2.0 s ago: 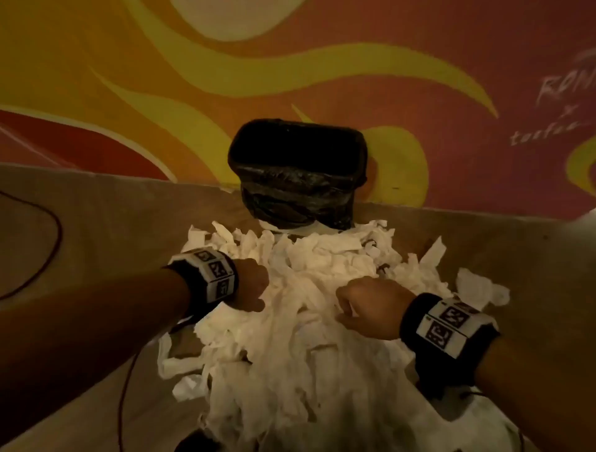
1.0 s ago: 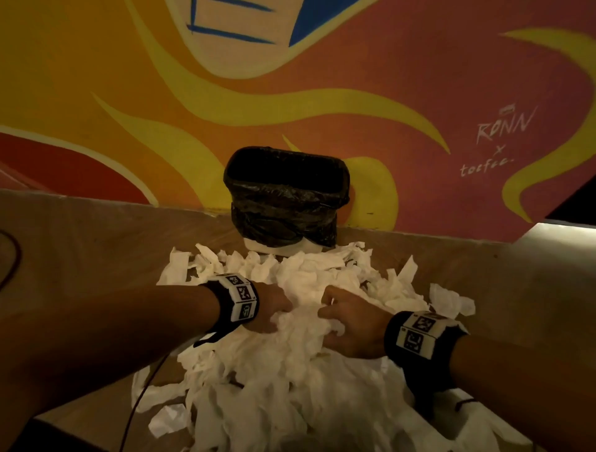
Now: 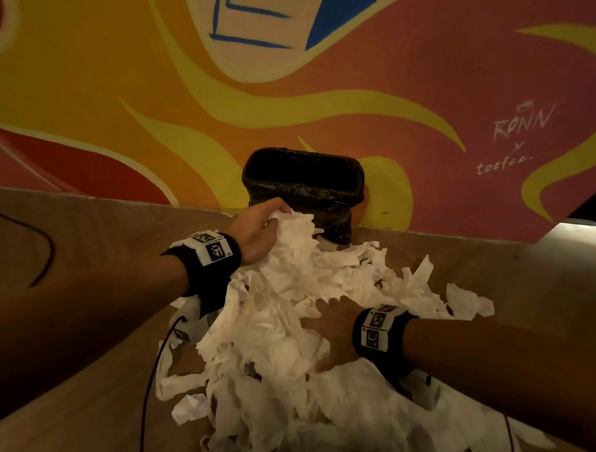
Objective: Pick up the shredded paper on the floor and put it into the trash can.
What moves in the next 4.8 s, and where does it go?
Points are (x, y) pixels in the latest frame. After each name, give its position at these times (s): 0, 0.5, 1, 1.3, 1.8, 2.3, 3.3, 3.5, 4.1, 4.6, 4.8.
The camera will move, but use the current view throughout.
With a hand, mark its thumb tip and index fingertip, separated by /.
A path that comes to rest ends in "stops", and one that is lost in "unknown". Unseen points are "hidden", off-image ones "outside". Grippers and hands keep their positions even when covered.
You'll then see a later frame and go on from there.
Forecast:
handful of white shredded paper: (291, 233) (281, 241) (283, 218) (272, 203) (261, 137) (283, 132) hidden hidden hidden hidden hidden
handful of white shredded paper: hidden (320, 302) (351, 256) (347, 224) (351, 173) (345, 141) (330, 176) stops
left hand: (274, 217)/(290, 216) (276, 249)/(279, 233) (281, 222)/(273, 232) (290, 191)/(272, 208) (272, 120)/(267, 127) (276, 153)/(276, 130) (325, 282)/(342, 258) (335, 303)/(362, 273) (349, 259)/(327, 269) (274, 218)/(281, 215) (264, 228)/(275, 218)
right hand: (317, 369)/(299, 321) (319, 317)/(322, 308) (346, 255)/(354, 261) (341, 218)/(342, 217) (367, 128)/(369, 135) (349, 148)/(356, 131) (371, 229)/(386, 242) (390, 261)/(407, 272) (389, 296)/(398, 305) (310, 318)/(304, 293) (294, 360)/(265, 317)

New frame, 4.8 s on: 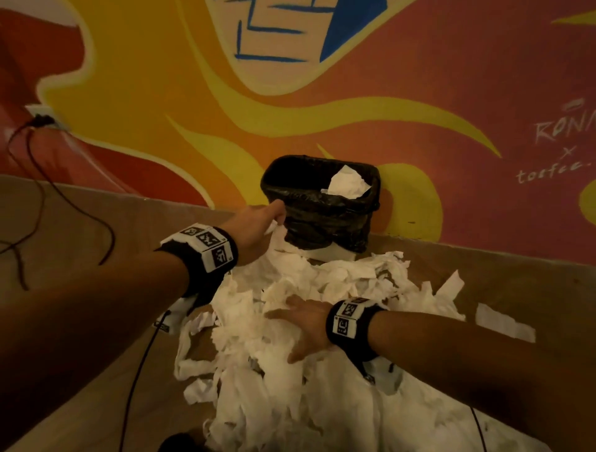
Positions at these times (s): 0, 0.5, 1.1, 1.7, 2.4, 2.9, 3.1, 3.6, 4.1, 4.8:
handful of white shredded paper: (277, 237) (276, 216) (288, 232) (310, 214) (297, 161) (304, 177) (298, 180) hidden hidden hidden
handful of white shredded paper: hidden (318, 291) (354, 297) (372, 249) (390, 197) (347, 172) (342, 187) (356, 187) (349, 186) (349, 186)
left hand: (267, 231)/(277, 222) (270, 209)/(287, 204) (313, 219)/(300, 220) (307, 202)/(323, 202) (284, 180)/(295, 155) (290, 182)/(298, 168) (285, 175)/(295, 169) (323, 176)/(329, 178) (376, 327)/(391, 308) (359, 334)/(358, 328)
right hand: (292, 361)/(270, 316) (304, 300)/(311, 298) (327, 305)/(339, 289) (356, 254)/(357, 268) (384, 200)/(389, 176) (348, 180)/(342, 162) (340, 190)/(340, 182) (350, 187)/(348, 193) (477, 267)/(486, 271) (445, 349)/(440, 333)

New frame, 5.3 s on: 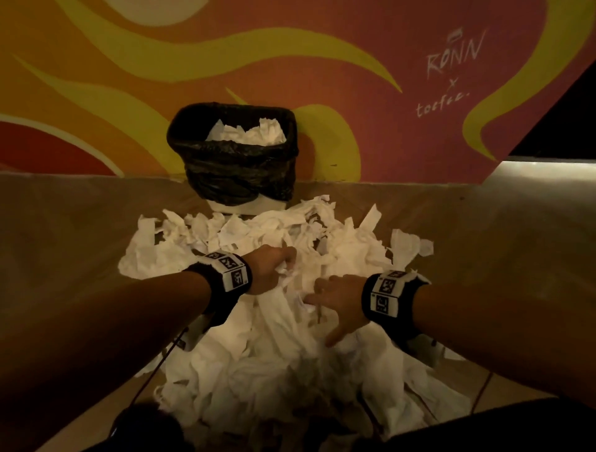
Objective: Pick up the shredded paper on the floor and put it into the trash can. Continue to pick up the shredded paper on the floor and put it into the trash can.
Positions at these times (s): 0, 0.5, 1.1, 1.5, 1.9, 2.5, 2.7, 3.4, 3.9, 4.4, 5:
handful of white shredded paper: hidden (293, 317) (272, 231) (238, 207) (238, 194) (240, 202) (236, 203) (210, 118) (221, 119) (220, 126) (213, 129)
handful of white shredded paper: hidden hidden hidden hidden (275, 278) (300, 218) (305, 210) (284, 63) (263, 116) (282, 119) (259, 131)
left hand: (275, 277)/(287, 274) (291, 332)/(294, 306) (264, 225)/(274, 222) (256, 202)/(230, 223) (223, 202)/(239, 200) (247, 185)/(242, 203) (243, 169)/(234, 187) (158, 60)/(168, 74) (209, 127)/(214, 118) (233, 130)/(233, 141) (248, 187)/(239, 192)
right hand: (326, 344)/(303, 297) (320, 313)/(325, 304) (298, 293)/(306, 270) (279, 357)/(246, 319) (268, 288)/(263, 269) (279, 233)/(300, 221) (309, 210)/(303, 203) (282, 34)/(286, 12) (263, 125)/(259, 108) (245, 138)/(254, 147) (249, 112)/(258, 131)

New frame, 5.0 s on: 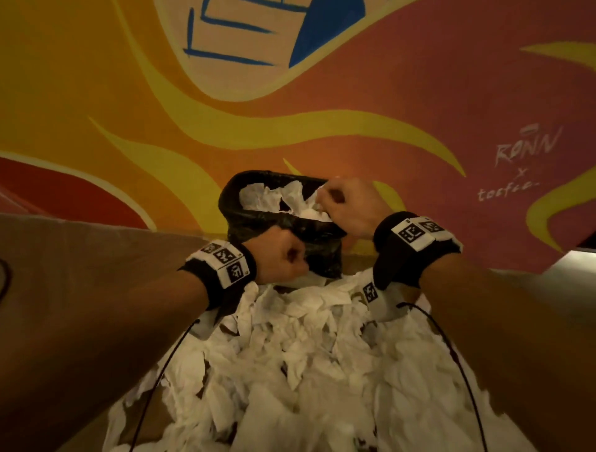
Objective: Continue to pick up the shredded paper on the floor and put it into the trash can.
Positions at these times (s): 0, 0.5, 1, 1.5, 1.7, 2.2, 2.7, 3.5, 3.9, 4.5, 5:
handful of white shredded paper: hidden hidden (314, 269) (289, 271) (292, 271) (292, 274) (293, 271) (286, 282) (272, 206) (289, 194) (294, 198)
handful of white shredded paper: hidden hidden hidden (312, 378) (325, 347) (335, 305) (342, 303) (347, 266) (339, 183) (319, 198) (322, 193)
left hand: (305, 266)/(294, 271) (319, 350)/(324, 312) (328, 284)/(311, 278) (267, 277)/(289, 271) (290, 279)/(289, 274) (283, 293)/(293, 283) (280, 275)/(291, 270) (281, 272)/(310, 250) (264, 173)/(264, 185) (279, 191)/(271, 179) (291, 191)/(280, 203)
right hand: (320, 189)/(324, 207) (381, 253)/(383, 271) (311, 373)/(316, 355) (304, 394)/(308, 373) (315, 360)/(315, 353) (331, 303)/(318, 289) (342, 310)/(339, 311) (355, 243)/(335, 237) (359, 183)/(350, 167) (317, 205)/(321, 209) (310, 214)/(314, 222)

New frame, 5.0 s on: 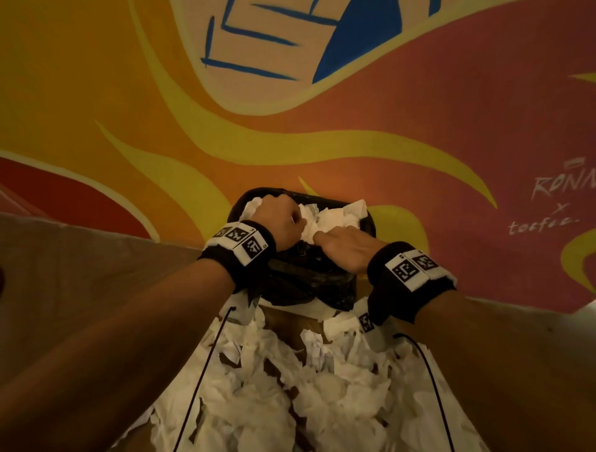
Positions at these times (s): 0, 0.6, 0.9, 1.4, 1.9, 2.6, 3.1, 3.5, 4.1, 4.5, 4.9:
handful of white shredded paper: hidden hidden hidden hidden (206, 343) (218, 366) (228, 359) (265, 337) (278, 293) (295, 303) (268, 296)
handful of white shredded paper: hidden hidden hidden hidden hidden hidden (275, 389) (340, 353) (301, 348) (318, 314) (314, 315)
left hand: (305, 214)/(292, 227) (252, 225)/(252, 240) (214, 318)/(208, 328) (221, 384)/(225, 358) (198, 348)/(191, 332) (215, 393)/(215, 345) (227, 353)/(225, 335) (278, 296)/(283, 302) (284, 273)/(283, 265) (307, 299)/(315, 297) (296, 299)/(288, 294)
right hand: (325, 242)/(329, 251) (321, 258)/(327, 264) (326, 255)/(329, 245) (234, 340)/(232, 329) (234, 390)/(239, 361) outside/(234, 404) (265, 411)/(268, 371) (343, 335)/(322, 324) (267, 368)/(274, 351) (294, 322)/(293, 319) (307, 310)/(305, 301)

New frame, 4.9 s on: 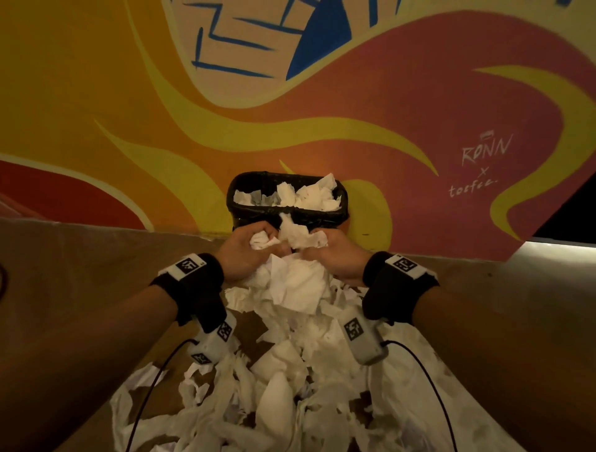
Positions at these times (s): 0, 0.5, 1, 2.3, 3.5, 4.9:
handful of white shredded paper: (264, 250) (255, 164) (279, 193) (272, 197) stops
handful of white shredded paper: (302, 261) (339, 165) (308, 192) (313, 197) stops
handful of white shredded paper: hidden hidden hidden hidden (317, 283) (274, 297)
left hand: (287, 245)/(281, 243) (228, 118)/(231, 129) (266, 192)/(273, 183) (319, 242)/(314, 244) (319, 282)/(307, 286) (266, 313)/(252, 295)
right hand: (296, 254)/(294, 248) (362, 147)/(359, 150) (320, 207)/(320, 179) (347, 184)/(348, 202) (346, 300)/(344, 288) (283, 316)/(288, 303)

